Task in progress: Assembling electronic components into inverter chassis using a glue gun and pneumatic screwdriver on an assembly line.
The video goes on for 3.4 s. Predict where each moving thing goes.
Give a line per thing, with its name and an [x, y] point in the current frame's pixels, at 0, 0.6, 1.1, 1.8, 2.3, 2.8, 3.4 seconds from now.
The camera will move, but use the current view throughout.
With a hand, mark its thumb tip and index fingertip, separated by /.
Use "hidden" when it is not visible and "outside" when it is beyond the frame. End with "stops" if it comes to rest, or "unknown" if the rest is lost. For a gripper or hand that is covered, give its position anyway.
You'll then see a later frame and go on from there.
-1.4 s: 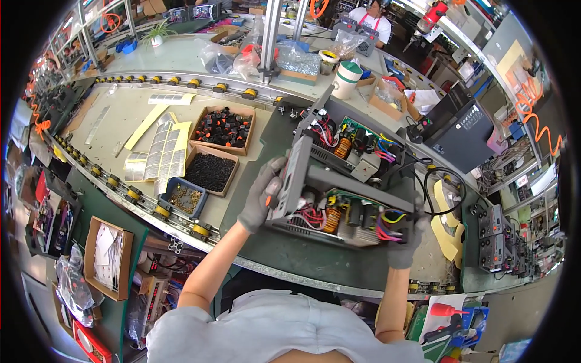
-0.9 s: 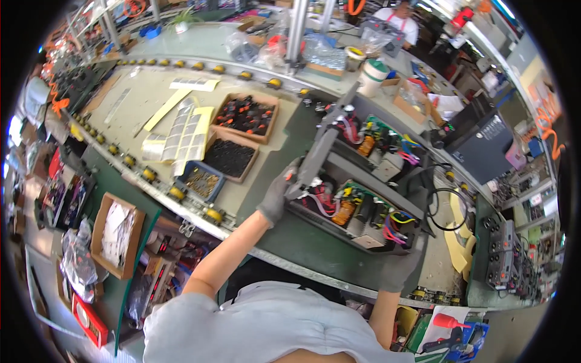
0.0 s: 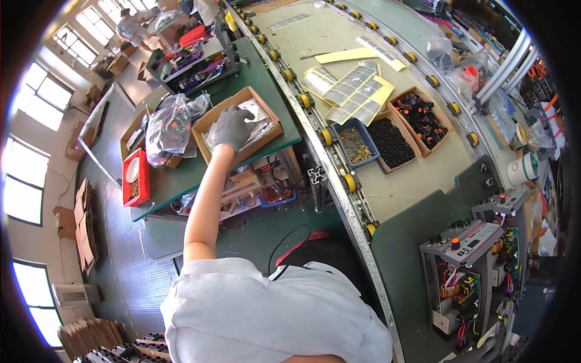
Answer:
thin white label strip: hidden hidden [272, 96] [425, 264] [436, 270] [457, 298] [474, 288]
left hand: [252, 123]/[252, 118] [244, 119]/[242, 119] [271, 104]/[272, 97] [418, 274]/[424, 264] [415, 270]/[422, 262] [418, 270]/[420, 261] [427, 264]/[431, 260]
right hand: [499, 338]/[499, 336] [496, 325]/[497, 320] [497, 341]/[497, 334] [435, 282]/[438, 269] [468, 288]/[464, 276] [479, 316]/[494, 320] [485, 315]/[496, 307]

